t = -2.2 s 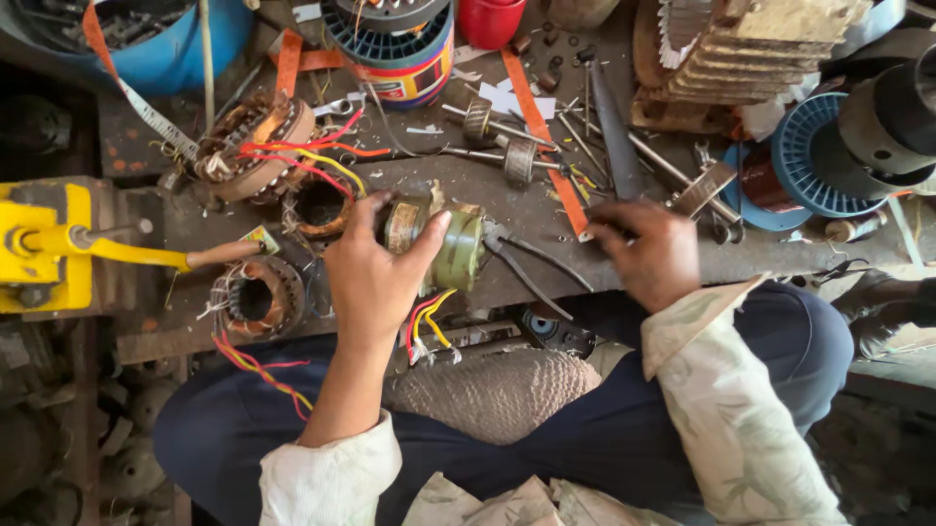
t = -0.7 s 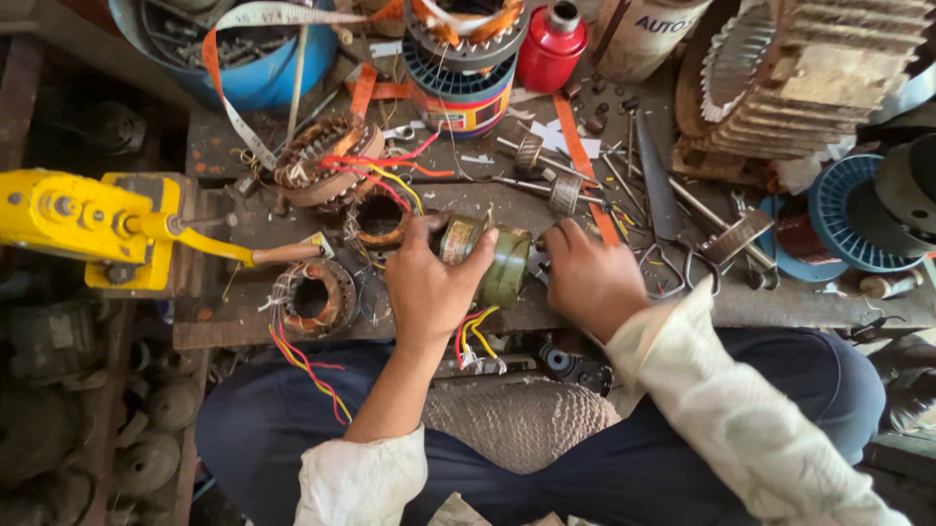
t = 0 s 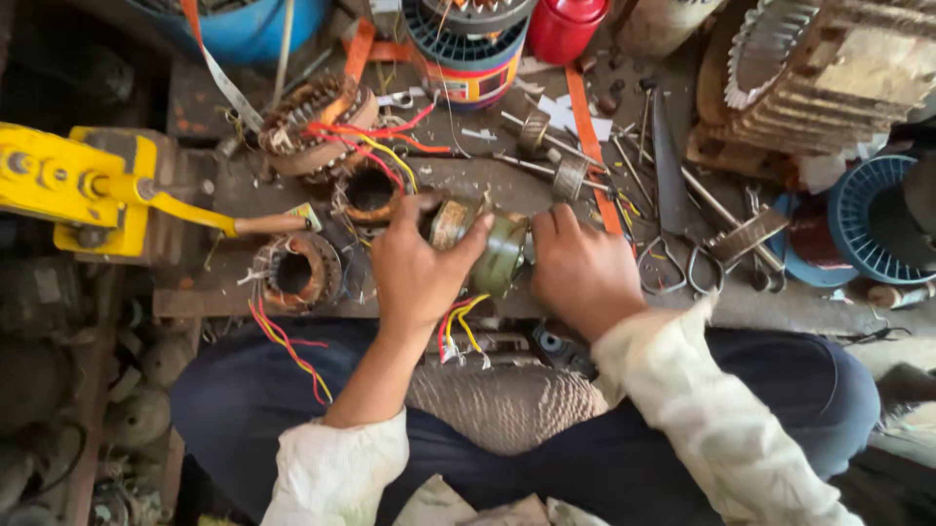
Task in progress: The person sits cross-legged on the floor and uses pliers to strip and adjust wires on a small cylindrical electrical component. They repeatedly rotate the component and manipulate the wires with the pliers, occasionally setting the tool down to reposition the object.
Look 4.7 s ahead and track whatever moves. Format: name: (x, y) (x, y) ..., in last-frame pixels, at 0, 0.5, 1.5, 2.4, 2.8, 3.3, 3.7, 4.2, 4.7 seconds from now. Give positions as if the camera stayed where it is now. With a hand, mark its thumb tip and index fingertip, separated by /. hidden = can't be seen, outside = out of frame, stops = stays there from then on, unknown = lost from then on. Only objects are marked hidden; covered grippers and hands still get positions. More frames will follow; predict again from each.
small green cylindrical motor with wires: (480, 245) (483, 253) (484, 254) (483, 257) (514, 270) (523, 263) (540, 277) stops
steel pliers with dark handles: (553, 274) (553, 274) (553, 274) (553, 274) (577, 302) (652, 357) (619, 345) (600, 358) (603, 354)
left hand: (488, 230)/(444, 213) (487, 230)/(447, 215) (491, 229)/(445, 213) (491, 233)/(445, 210) (531, 262)/(509, 202) (556, 306)/(525, 220) (564, 314)/(547, 237) stops
right hand: (550, 258)/(549, 237) (542, 246)/(552, 238) (552, 250)/(551, 235) (575, 263)/(577, 251) (568, 334)/(586, 312) (617, 405)/(609, 392) (619, 392)/(631, 356) (584, 411)/(583, 378) (590, 397)/(605, 370)

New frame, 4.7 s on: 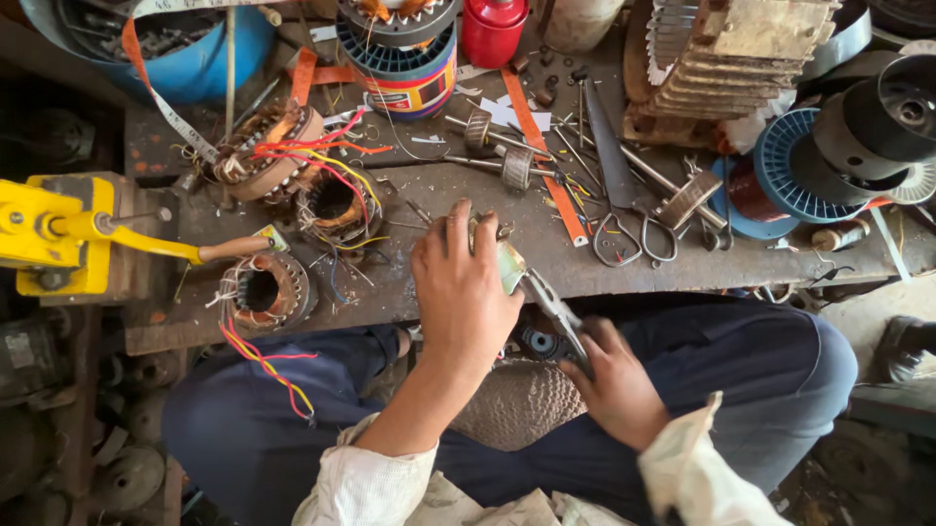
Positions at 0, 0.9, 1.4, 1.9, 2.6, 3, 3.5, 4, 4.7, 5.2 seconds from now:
small green cylindrical motor with wires: (490, 259) (497, 253) (493, 252) (493, 251) (491, 249) (489, 255) (482, 256) (484, 252) (430, 200) (423, 210)
steel pliers with dark handles: (563, 320) (554, 321) (556, 310) (554, 315) (556, 319) (560, 310) (564, 312) (562, 315) (534, 226) (498, 212)
left hand: (514, 286)/(487, 214) (514, 281)/(493, 208) (514, 279)/(495, 212) (514, 279)/(494, 213) (511, 279)/(496, 217) (510, 287)/(491, 223) (507, 286)/(484, 220) (506, 290)/(485, 227) (435, 251)/(458, 234) (476, 269)/(439, 173)
right hand: (561, 367)/(572, 339) (571, 377)/(565, 361) (579, 360)/(577, 327) (562, 365)/(563, 350) (573, 380)/(575, 381) (574, 362)/(572, 341) (578, 361)/(583, 349) (586, 383)/(582, 374) (566, 276)/(554, 233) (494, 191)/(513, 204)

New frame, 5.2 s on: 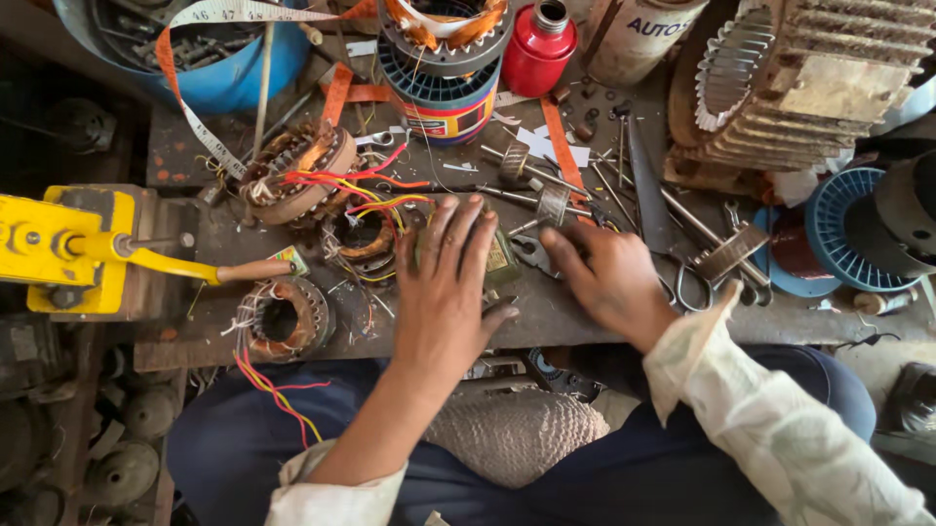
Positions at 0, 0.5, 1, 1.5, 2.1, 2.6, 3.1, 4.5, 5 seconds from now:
small green cylindrical motor with wires: (468, 251) (474, 263) (487, 279) (490, 276) (491, 277) (489, 273) (500, 280) (496, 288) (488, 285)
steel pliers with dark handles: (541, 254) (546, 251) (558, 268) (553, 263) (560, 266) (571, 271) (640, 296) (613, 281) (612, 268)
left hand: (515, 315)/(491, 218) (495, 315)/(507, 231) (513, 337)/(524, 245) (511, 336)/(521, 244) (510, 333)/(518, 241) (509, 346)/(501, 233) (496, 333)/(501, 236) (493, 322)/(494, 253) (481, 325)/(497, 252)
right hand: (543, 236)/(557, 247) (556, 257)/(551, 278) (564, 294)/(560, 275) (559, 269)/(584, 309) (567, 303)/(551, 272) (582, 276)/(604, 262) (642, 324)/(657, 309) (606, 355)/(631, 287) (626, 305)/(624, 273)

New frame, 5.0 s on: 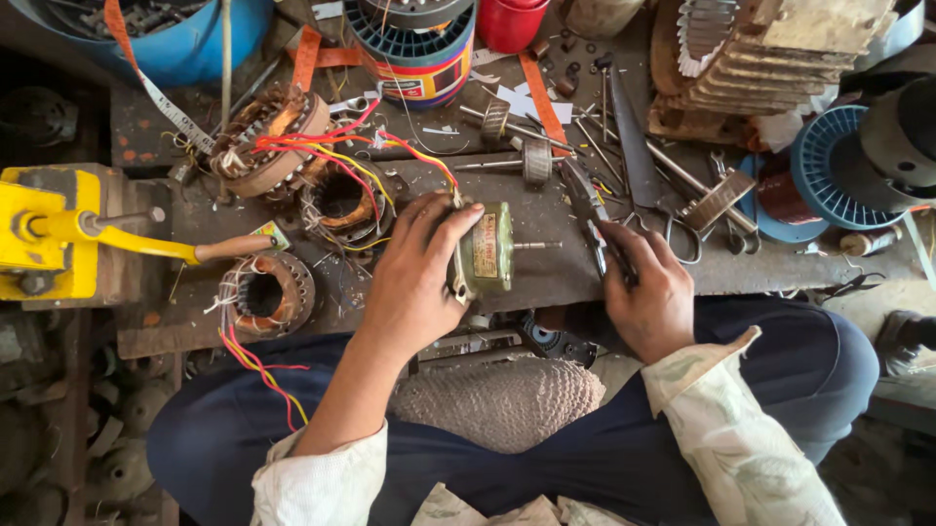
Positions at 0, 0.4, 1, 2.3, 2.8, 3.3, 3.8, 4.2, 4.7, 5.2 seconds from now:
small green cylindrical motor with wires: (468, 245) (478, 261) stops
left hand: (465, 289)/(474, 209) (456, 295)/(490, 218) (455, 299)/(491, 220) (459, 297)/(492, 219) (460, 299)/(493, 218) (465, 298)/(494, 219) (460, 301)/(494, 219) (462, 306)/(472, 202) (451, 291)/(455, 223) (450, 293)/(451, 220)
right hand: (611, 257)/(607, 224) (601, 245)/(611, 243) (553, 281)/(559, 271) (551, 267)/(541, 289) (549, 280)/(552, 265) (565, 264)/(547, 306) (542, 284)/(548, 264) (556, 287)/(548, 277) (536, 272)/(533, 258) (543, 268)/(538, 263)

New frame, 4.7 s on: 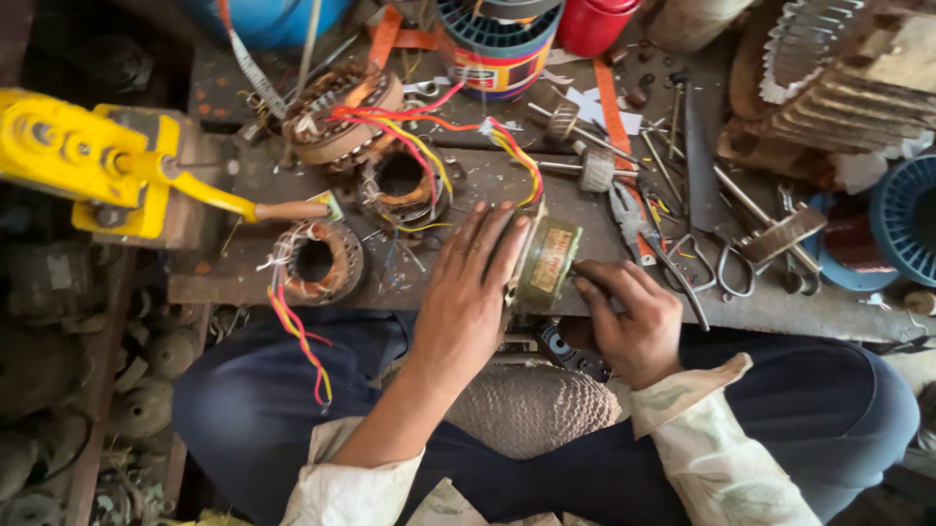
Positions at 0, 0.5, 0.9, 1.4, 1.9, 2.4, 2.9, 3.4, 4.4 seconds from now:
left hand: (499, 287)/(518, 219) (497, 288)/(515, 216) (502, 299)/(515, 217) stops
right hand: (588, 280)/(587, 265) (593, 277)/(588, 271) (601, 265)/(590, 303) (599, 286)/(600, 274) (616, 268)/(586, 302) (598, 292)/(609, 261) (599, 284)/(592, 266) (603, 281)/(597, 279) (604, 284)/(602, 281)

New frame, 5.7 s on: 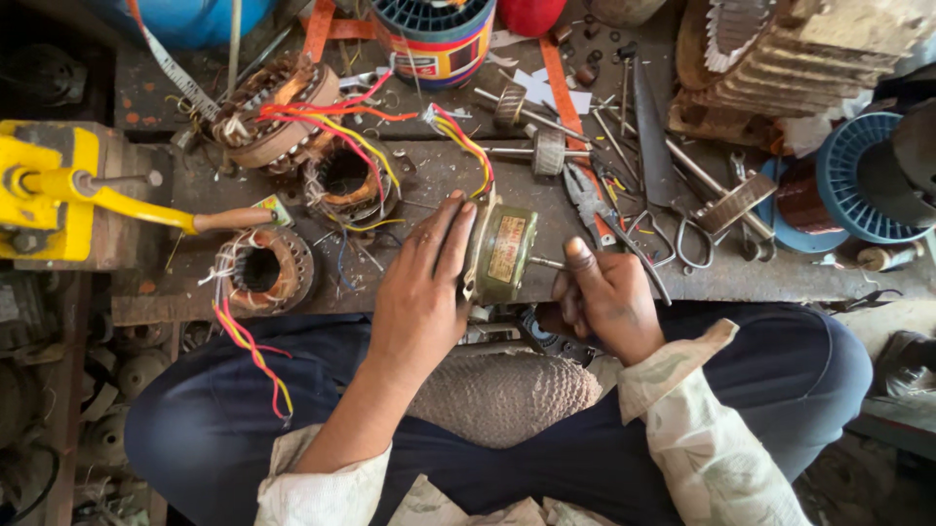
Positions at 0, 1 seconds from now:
left hand: (465, 301)/(465, 207) (537, 305)/(427, 206)
right hand: (572, 245)/(559, 299) (623, 169)/(638, 172)

